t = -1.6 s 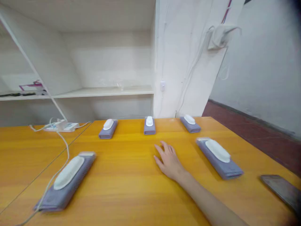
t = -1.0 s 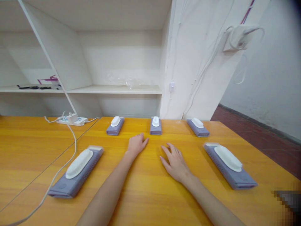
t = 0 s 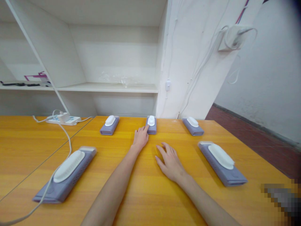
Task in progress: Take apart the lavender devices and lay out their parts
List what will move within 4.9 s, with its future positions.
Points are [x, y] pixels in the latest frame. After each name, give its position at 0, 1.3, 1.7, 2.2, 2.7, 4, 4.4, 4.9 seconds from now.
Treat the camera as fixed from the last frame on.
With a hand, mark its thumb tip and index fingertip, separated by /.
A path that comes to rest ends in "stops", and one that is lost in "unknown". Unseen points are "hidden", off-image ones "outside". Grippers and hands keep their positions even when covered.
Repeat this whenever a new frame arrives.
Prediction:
lavender device body: [151, 127] [155, 147] [148, 146] [154, 149] [154, 141] stops
white oval brush attachment: [151, 121] [154, 138] [148, 139] [155, 143] [153, 136] stops
clear plastic cap: hidden [151, 130] [153, 132] [168, 145] [167, 139] stops
left hand: [147, 133]/[148, 125] [139, 145]/[134, 156] [150, 157]/[142, 141] [144, 156]/[142, 136] [149, 149]/[142, 129] [130, 129]/[126, 135] [142, 132]/[138, 128] [150, 145]/[144, 131]
right hand: [158, 156]/[157, 147] [165, 150]/[163, 142] [168, 149]/[165, 143] [162, 151]/[165, 139] [160, 146]/[163, 132] [176, 131]/[178, 139] [163, 136]/[167, 130] [157, 146]/[162, 131]

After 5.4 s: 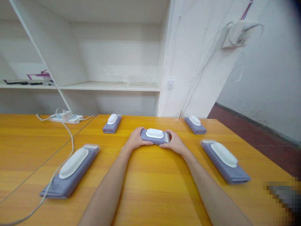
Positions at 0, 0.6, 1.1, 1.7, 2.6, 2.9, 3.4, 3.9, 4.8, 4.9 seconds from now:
lavender device body: [154, 138] [154, 136] [146, 132] stops
white oval brush attachment: [155, 133] [154, 130] [148, 127] stops
small white roller head: hidden [167, 134] [158, 130] stops
left hand: [151, 143]/[146, 129] [151, 140]/[144, 129] [146, 134]/[138, 125] [129, 125]/[128, 133] [132, 126]/[130, 134] [132, 126]/[131, 134] [143, 129]/[136, 127] [148, 137]/[141, 125] stops
right hand: [162, 145]/[165, 132] [164, 142]/[165, 130] [161, 140]/[168, 128] [180, 129]/[177, 134] [179, 129]/[176, 133] [179, 129]/[176, 133] [177, 128]/[175, 132] [176, 128]/[174, 133] [163, 136]/[168, 140] [164, 136]/[168, 139]

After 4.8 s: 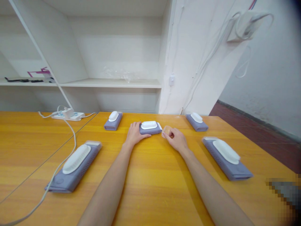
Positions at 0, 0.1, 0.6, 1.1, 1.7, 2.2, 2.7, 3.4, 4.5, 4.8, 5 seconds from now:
lavender device body: [149, 130] [149, 130] [150, 132] [151, 134] [152, 135] [152, 135] [152, 135] [150, 135] [147, 131] stops
white oval brush attachment: [149, 125] [149, 125] [150, 127] [151, 128] [153, 130] [153, 129] [152, 130] [151, 129] [148, 126] stops
clear plastic cap: [166, 131] [166, 131] [165, 128] [163, 124] stops
small white roller head: [159, 126] [159, 126] [161, 130] [163, 132] [165, 135] [165, 133] [165, 134] [166, 132] [165, 136] stops
left hand: [150, 135]/[142, 123] [149, 136]/[143, 123] [149, 139]/[144, 124] [150, 141]/[146, 125] [151, 143]/[148, 127] [151, 141]/[147, 126] [151, 137]/[146, 126] [149, 132]/[145, 126] [145, 128]/[140, 124] stops
right hand: [164, 133]/[170, 137] [165, 133]/[169, 136] [169, 130]/[169, 133] [160, 139]/[164, 128] [159, 143]/[164, 131] [159, 141]/[166, 131] [166, 132]/[166, 130] [165, 134]/[165, 130] stops

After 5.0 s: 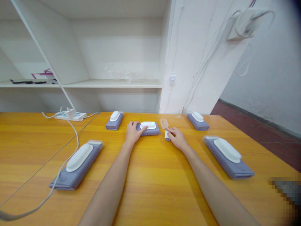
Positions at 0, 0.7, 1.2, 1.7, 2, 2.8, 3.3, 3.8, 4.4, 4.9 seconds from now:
clear plastic cap: [164, 123] [164, 123] [164, 123] [164, 123] [166, 123] [166, 128] [165, 130] [166, 133] hidden hidden
small white roller head: [167, 135] [172, 128] [169, 126] [168, 126] [168, 128] [169, 131] [167, 130] [167, 132] stops
right hand: [168, 134]/[165, 129] [170, 132]/[171, 121] [170, 130]/[170, 124] [171, 130]/[169, 124] [170, 130]/[169, 124] [169, 131]/[169, 125] [168, 130]/[167, 125] [166, 132]/[167, 125] [168, 132]/[168, 130] [168, 133]/[169, 130]

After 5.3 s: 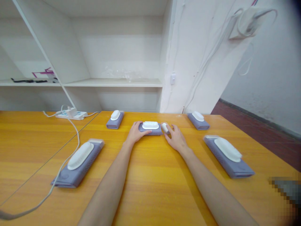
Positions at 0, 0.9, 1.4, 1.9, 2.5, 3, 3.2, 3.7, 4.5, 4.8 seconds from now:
left hand: [150, 131]/[144, 123] [153, 136]/[148, 124] [154, 139]/[149, 124] [154, 139]/[150, 125] [153, 139]/[149, 125] [154, 135]/[148, 125] [153, 132]/[148, 125] stops
right hand: [166, 134]/[167, 125] [160, 137]/[163, 126] [160, 137]/[162, 126] stops

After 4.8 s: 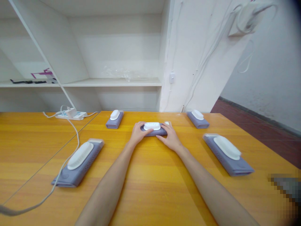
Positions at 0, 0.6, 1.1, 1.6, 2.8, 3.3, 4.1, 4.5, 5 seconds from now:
white oval brush attachment: [152, 126] [152, 125] [152, 125] [152, 125] [154, 125] [158, 131] [161, 133] [170, 128] [180, 123]
left hand: [152, 130]/[148, 124] [153, 129]/[148, 124] [153, 129]/[148, 124] [153, 128]/[149, 122] [154, 129]/[151, 121] [160, 136]/[159, 129] [164, 143]/[164, 130] [159, 135]/[157, 127] [154, 130]/[153, 124]
right hand: [158, 136]/[159, 125] [157, 137]/[159, 124] [158, 136]/[159, 125] [158, 136]/[159, 124] [160, 135]/[161, 123] [158, 137]/[159, 123] [161, 135]/[162, 122] [165, 128]/[172, 118] [175, 124]/[184, 120]

